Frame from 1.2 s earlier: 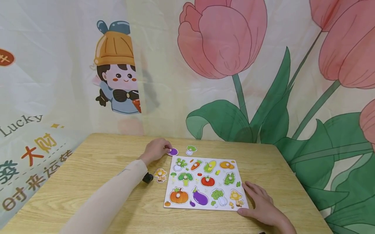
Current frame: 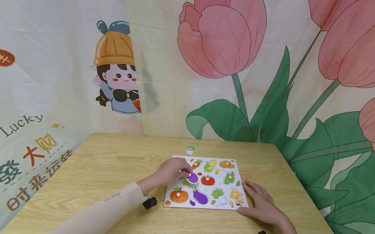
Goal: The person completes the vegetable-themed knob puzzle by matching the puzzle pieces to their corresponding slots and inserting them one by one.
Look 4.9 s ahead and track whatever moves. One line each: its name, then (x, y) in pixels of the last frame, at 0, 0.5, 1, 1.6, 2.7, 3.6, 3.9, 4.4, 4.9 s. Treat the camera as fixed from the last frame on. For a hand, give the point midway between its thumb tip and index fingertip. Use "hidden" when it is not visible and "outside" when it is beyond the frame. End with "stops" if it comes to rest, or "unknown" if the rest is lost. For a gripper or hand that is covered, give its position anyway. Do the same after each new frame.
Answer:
purple eggplant puzzle piece: (192, 177) (198, 193) (201, 197) stops
left hand: (180, 174) (186, 187) (190, 192) (190, 193) (190, 194) (185, 182) (182, 171) (180, 153) (181, 147)

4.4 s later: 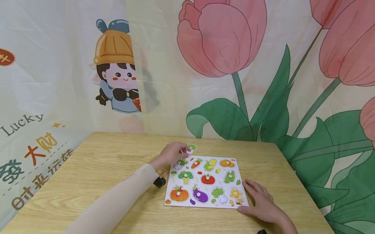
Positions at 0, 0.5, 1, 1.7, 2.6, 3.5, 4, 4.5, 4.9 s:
green and white cabbage puzzle piece: (192, 148) (191, 148) (192, 149) (191, 150) (207, 175) (221, 194) stops
left hand: (180, 153) (181, 146) (182, 147) (182, 147) (197, 173) (209, 190) (210, 192) stops

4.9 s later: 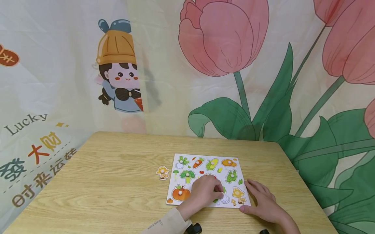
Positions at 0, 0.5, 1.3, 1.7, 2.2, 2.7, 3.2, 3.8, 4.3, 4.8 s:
orange mushroom puzzle piece: (163, 172) (163, 172) (163, 172) (163, 172) (163, 172) (163, 173) (164, 173) (169, 172) (191, 173) (219, 185)
left hand: (212, 193) (212, 193) (204, 183) (171, 169) (153, 168) (153, 170) (155, 170) (160, 168) (180, 170) (208, 179)

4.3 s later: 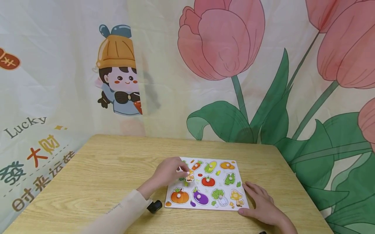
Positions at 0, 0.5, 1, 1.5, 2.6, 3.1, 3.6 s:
orange mushroom puzzle piece: (189, 175) (218, 187) (231, 193) (237, 199) stops
left hand: (179, 172) (206, 182) (219, 188) (223, 192) (227, 195) stops

